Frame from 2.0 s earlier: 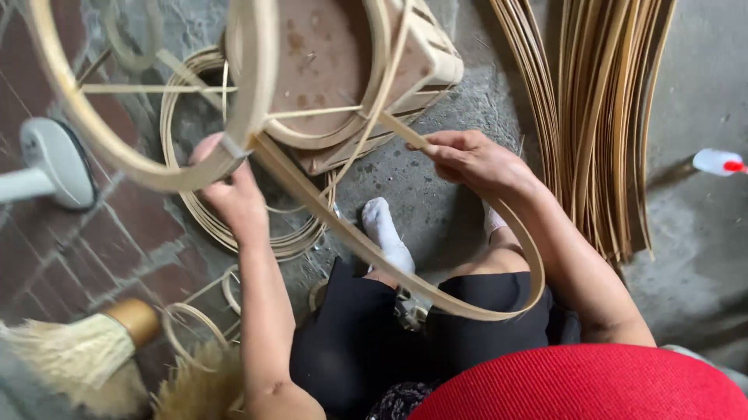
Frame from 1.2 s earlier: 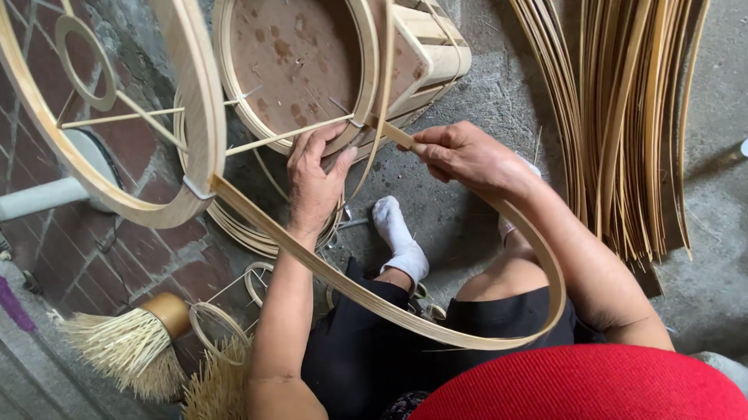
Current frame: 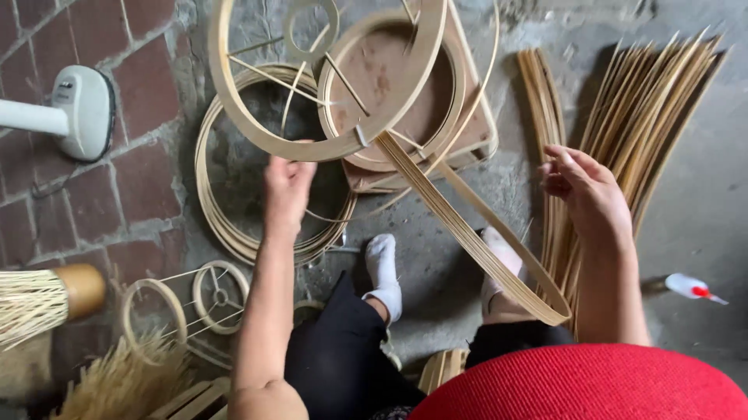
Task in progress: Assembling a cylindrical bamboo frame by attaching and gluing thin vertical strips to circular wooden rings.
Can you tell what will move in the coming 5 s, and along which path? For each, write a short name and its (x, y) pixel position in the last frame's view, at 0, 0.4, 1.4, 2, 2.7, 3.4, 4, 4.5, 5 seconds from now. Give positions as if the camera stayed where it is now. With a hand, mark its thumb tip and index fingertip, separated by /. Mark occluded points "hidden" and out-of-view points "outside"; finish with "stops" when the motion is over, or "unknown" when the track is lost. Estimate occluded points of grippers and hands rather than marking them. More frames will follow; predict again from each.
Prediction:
wooden ring lampshade frame: (351, 76) (351, 76) (313, 65) (314, 31) (341, 14) (310, 34) stops
bent flat bamboo strip: (532, 303) (532, 303) (480, 311) (226, 311) (169, 230) (195, 265) stops
long flat bamboo strip: hidden hidden hidden hidden hidden hidden (611, 184) (665, 168) (625, 119)
thin flexible cane strand: (450, 146) (468, 63) (505, 139) (398, 223) (489, 167) (489, 154) (454, 169) (486, 163) (486, 163)
left hand: (325, 167)/(326, 164) (313, 204)/(312, 208) (407, 40)/(394, 47) (316, 135)/(330, 102) (378, 123)/(371, 97) (461, 193)/(471, 182) (416, 201)/(424, 186) (458, 198)/(458, 156) (461, 227)/(430, 219)
right hand: (563, 150)/(547, 143) (473, 79)/(472, 80) (493, 150)/(485, 144) (438, 200)/(435, 197) (446, 207)/(445, 199) (471, 219)/(467, 211) (603, 185)/(606, 196) (690, 181)/(684, 184) (601, 131)/(606, 119)

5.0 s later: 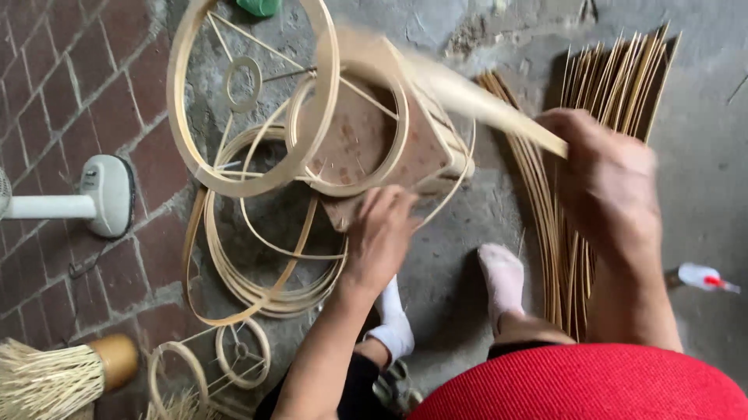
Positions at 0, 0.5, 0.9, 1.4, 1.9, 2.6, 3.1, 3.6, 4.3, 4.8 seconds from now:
wooden ring lampshade frame: (286, 99) (295, 113) (314, 112) (316, 104) (334, 132) stops
bent flat bamboo strip: (205, 321) (190, 302) (205, 308) (192, 307) (170, 253) (176, 249) stops
long flat bamboo strip: (543, 138) (502, 176) (530, 118) (524, 146) (556, 164) (557, 198) (619, 169) (535, 205) (484, 240) (483, 238)
thin flexible cane strand: (450, 195) (462, 187) (499, 180) (496, 152) (498, 182) (465, 182) (552, 174) (522, 181) (545, 181) (545, 181)
left hand: (437, 249)/(412, 245) (307, 188)/(278, 167) (313, 223)/(293, 207) (349, 160)/(339, 152) (351, 249)/(341, 210) (467, 213)/(470, 198) (519, 217)/(513, 215) (520, 228)/(513, 216) (370, 206)/(354, 178) (375, 204)/(355, 184)
right hand: (527, 151)/(528, 140) (464, 147)/(472, 159) (504, 124)/(500, 108) (486, 160)/(487, 132) (490, 205)/(487, 177) (478, 264)/(461, 222) (661, 205)/(646, 205) (595, 201)/(596, 200) (492, 243)/(486, 238) (483, 249)/(480, 242)

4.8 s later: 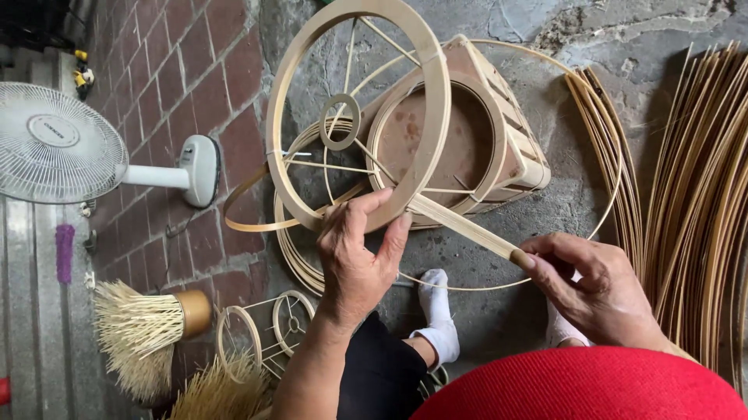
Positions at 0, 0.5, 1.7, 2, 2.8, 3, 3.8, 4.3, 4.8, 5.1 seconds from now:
wooden ring lampshade frame: (380, 131) (382, 131) (390, 129) (393, 133) (385, 145) (386, 140) (407, 128) (410, 123) (409, 119) (416, 122)
long flat bamboo strip: (520, 257) (506, 259) (465, 243) (536, 309) (570, 348) (558, 343) (522, 302) (517, 293) (524, 295) (516, 289)
glue bottle with red cap: outside outside outside outside outside outside (666, 150) (568, 182) (583, 169) (584, 181)
left hand: (405, 215)/(385, 194) (402, 219)/(385, 204) (402, 220)/(386, 205) (417, 214)/(401, 200) (405, 221)/(393, 209) (408, 225)/(394, 214) (411, 224)/(402, 209) (420, 228)/(406, 213) stops
right hand: (518, 269)/(517, 260) (514, 268)/(515, 258) (465, 254)/(474, 263) (542, 255)/(535, 233) (742, 340)/outside outside (668, 175)/(689, 109) (562, 210)/(562, 155) (597, 190)/(589, 153) (596, 196)/(604, 147)

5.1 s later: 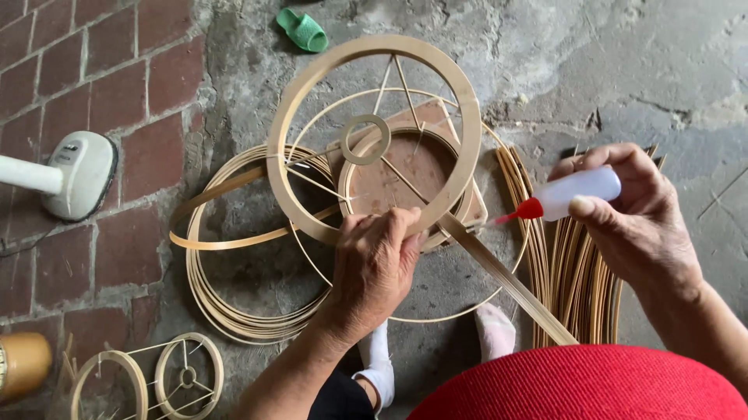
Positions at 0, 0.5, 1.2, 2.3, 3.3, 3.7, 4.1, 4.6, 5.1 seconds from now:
wooden ring lampshade frame: (378, 152) (380, 157) (379, 157) (381, 152) (422, 132) (434, 135) (436, 125) (414, 140) (403, 146)
long flat bamboo strip: (514, 287) (513, 277) (512, 279) (520, 284) (538, 274) (527, 270) (537, 276) (531, 286) (522, 296)
glue bottle with red cap: (573, 194) (567, 187) (567, 180) (555, 179) (614, 160) (620, 145) (589, 148) (609, 186) (658, 290)
left hand: (422, 232)/(413, 213) (435, 237)/(429, 225) (435, 241)/(430, 219) (434, 241)/(428, 214) (442, 227)/(438, 215) (449, 225)/(460, 220) (452, 217)/(457, 214) (437, 224)/(445, 221) (430, 234)/(435, 229)
right hand: (580, 206)/(583, 171) (599, 164)/(564, 152) (589, 166)/(570, 142) (574, 168)/(563, 143) (606, 172)/(628, 128) (615, 148)/(601, 123) (591, 147)/(572, 140) (586, 203)/(596, 187) (645, 287)/(665, 287)

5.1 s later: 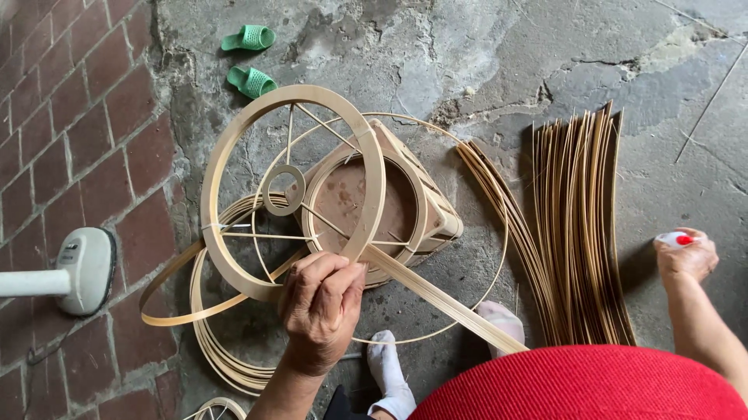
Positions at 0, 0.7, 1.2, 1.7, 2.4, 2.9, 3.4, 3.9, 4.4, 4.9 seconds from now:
wooden ring lampshade frame: (313, 195) (315, 191) (310, 196) (307, 197) (311, 190) (330, 187) (318, 201) (329, 184) (325, 209) (311, 206)
long flat bamboo strip: (456, 309) (461, 300) (420, 277) (415, 278) (420, 280) (424, 278) (457, 306) (528, 329) (489, 324) (470, 312)
glue bottle with red cap: (674, 240) (657, 238) (657, 238) (657, 238) (657, 238) (657, 238) (657, 238) (657, 238) (661, 251) (571, 186)
left hand: (364, 266)/(357, 265) (361, 260)/(350, 253) (367, 269)/(377, 245) (367, 267)/(371, 244) (362, 262)/(342, 254) (363, 261)/(348, 262) (358, 268)/(344, 268) (364, 254)/(350, 254) (360, 270)/(343, 272) (361, 266)/(348, 268)
right hand: (661, 240)/(682, 236) (509, 257)/(490, 224) (446, 302)/(419, 272) (441, 298)/(410, 271) (444, 301)/(419, 277) (450, 299)/(417, 275) (487, 273)/(461, 255) (625, 280)/(673, 266) (638, 255)/(677, 242) (609, 181)/(614, 144)

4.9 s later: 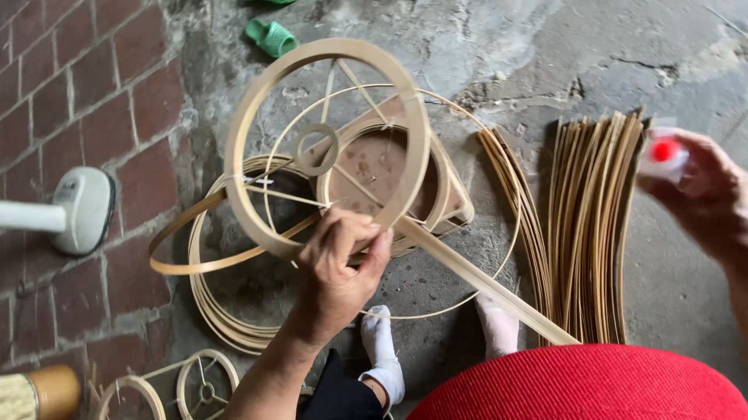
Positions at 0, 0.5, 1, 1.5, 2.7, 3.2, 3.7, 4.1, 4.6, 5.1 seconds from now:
wooden ring lampshade frame: (337, 157) (349, 153) (350, 153) (349, 155) (351, 156) (350, 160) (344, 155) (322, 170) stops
long flat bamboo strip: (497, 291) (487, 282) (483, 279) (486, 283) (425, 239) (420, 238) (504, 287) (534, 304) (570, 303) (510, 366)
glue bottle with red cap: (663, 157) (451, 206) (437, 202) (413, 203) (403, 215) (409, 222) (635, 242) (684, 246) (667, 252) (667, 252)
left hand: (382, 230)/(369, 230) (388, 235)/(374, 230) (389, 237)/(376, 231) (394, 237)/(377, 232) (392, 239)/(375, 232) (392, 239)/(375, 234) (394, 239)/(381, 234) (389, 231)/(375, 226) (399, 222)/(386, 217) (449, 327)/(446, 301)
right hand: (643, 177)/(655, 138) (521, 238)/(500, 186) (532, 231)/(482, 213) (498, 228)/(433, 229) (533, 215)/(447, 234) (526, 245)/(451, 252) unknown

